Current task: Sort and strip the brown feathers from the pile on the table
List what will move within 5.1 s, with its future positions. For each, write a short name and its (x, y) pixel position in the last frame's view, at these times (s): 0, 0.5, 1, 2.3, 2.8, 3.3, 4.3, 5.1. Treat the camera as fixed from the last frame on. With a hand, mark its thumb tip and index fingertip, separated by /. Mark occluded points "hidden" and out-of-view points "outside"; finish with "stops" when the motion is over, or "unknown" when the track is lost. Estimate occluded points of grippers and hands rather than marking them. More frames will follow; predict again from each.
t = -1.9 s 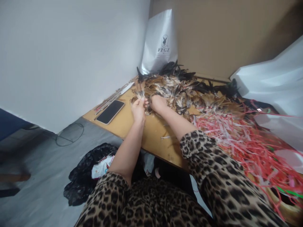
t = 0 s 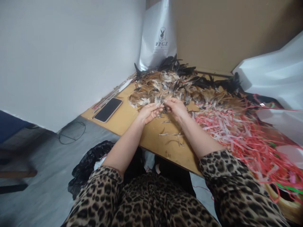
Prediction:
bunch of brown feathers: (159, 101) (158, 100) (157, 97) (146, 90) (147, 92) (154, 96) (157, 99) (163, 99)
left hand: (159, 105)/(161, 105) (158, 105)/(159, 104) (160, 102)/(159, 104) (151, 97)/(151, 98) (151, 99)/(152, 99) (157, 102)/(157, 104) (159, 105)/(158, 105) (161, 106)/(161, 105)
right hand: (164, 100)/(166, 102) (163, 103)/(162, 102) (161, 100)/(164, 106) (159, 111)/(159, 112) (161, 109)/(161, 110) (162, 104)/(165, 103) stops

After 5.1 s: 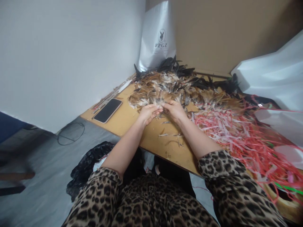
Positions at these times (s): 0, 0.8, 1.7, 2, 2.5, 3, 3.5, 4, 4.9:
bunch of brown feathers: (163, 100) (163, 97) (166, 99) (167, 99) (143, 91) (146, 91) (155, 97) (156, 98) (158, 99)
left hand: (160, 106)/(160, 106) (161, 106)/(160, 106) (164, 109)/(164, 111) (164, 109)/(164, 111) (148, 97)/(149, 98) (150, 99)/(151, 99) (159, 104)/(159, 105) stops

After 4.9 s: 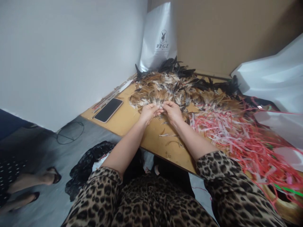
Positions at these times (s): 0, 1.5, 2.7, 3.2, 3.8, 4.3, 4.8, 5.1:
bunch of brown feathers: (159, 99) (164, 96) (158, 95) (160, 96) (164, 97) stops
right hand: (161, 104)/(164, 104) (164, 103)/(165, 107) (163, 107)/(163, 105) (165, 102)/(165, 103) (163, 104)/(164, 107) (163, 105)/(166, 110) (177, 99)/(176, 101) (196, 115)/(196, 117)

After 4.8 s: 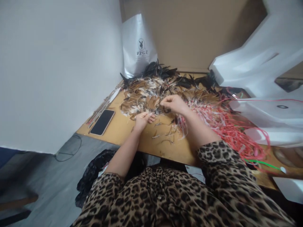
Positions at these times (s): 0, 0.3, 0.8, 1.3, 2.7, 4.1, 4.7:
bunch of brown feathers: (151, 105) (151, 104) (152, 104) (155, 106) (157, 108) (157, 105) (158, 121)
left hand: (153, 114)/(154, 116) (152, 113)/(153, 115) (152, 113)/(153, 116) (154, 115)/(156, 117) (156, 117)/(156, 119) (157, 114)/(157, 115) (159, 123)/(160, 126)
right hand: (161, 105)/(161, 106) (180, 115)/(180, 116) (180, 116)/(182, 118) (173, 108)/(174, 108) (161, 114)/(160, 116) (159, 113)/(159, 114) (160, 118)/(161, 120)

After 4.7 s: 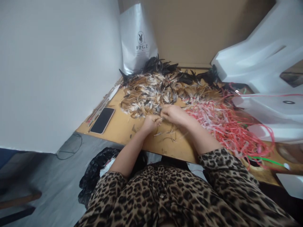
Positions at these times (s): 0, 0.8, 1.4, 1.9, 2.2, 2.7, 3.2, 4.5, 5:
bunch of brown feathers: (160, 119) (156, 118) (159, 106) (163, 106) (163, 105) (164, 104) (162, 109) (159, 107) (159, 106)
left hand: (161, 121)/(162, 123) (158, 118)/(159, 120) (158, 115)/(157, 118) (161, 118)/(161, 117) (158, 115)/(157, 119) (157, 113)/(158, 116) (161, 116)/(161, 117) (160, 117)/(159, 117) (161, 118)/(158, 117)
right hand: (162, 115)/(163, 117) (159, 118)/(160, 119) (158, 113)/(159, 114) (159, 112)/(165, 114) (160, 111)/(167, 113) (159, 113)/(168, 113) (159, 115)/(167, 116) (160, 116)/(159, 114) (161, 115)/(161, 117)

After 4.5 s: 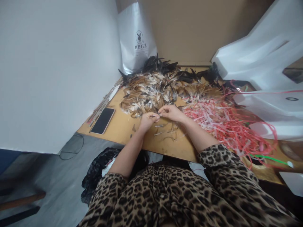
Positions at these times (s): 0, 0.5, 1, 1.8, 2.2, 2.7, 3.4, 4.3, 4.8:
left hand: (160, 117)/(159, 117) (161, 117)/(158, 116) (157, 115)/(155, 115) (159, 117)/(156, 115) (160, 118)/(157, 115) (156, 115)/(157, 113) (157, 116)/(157, 115) (157, 112)/(156, 114) (154, 112)/(153, 111)
right hand: (160, 116)/(159, 114) (160, 115)/(161, 116) (160, 116)/(159, 117) (159, 115)/(157, 116) (159, 116)/(158, 116) (157, 116)/(157, 116) (159, 116)/(158, 116) (163, 110)/(162, 110) (162, 105)/(162, 103)

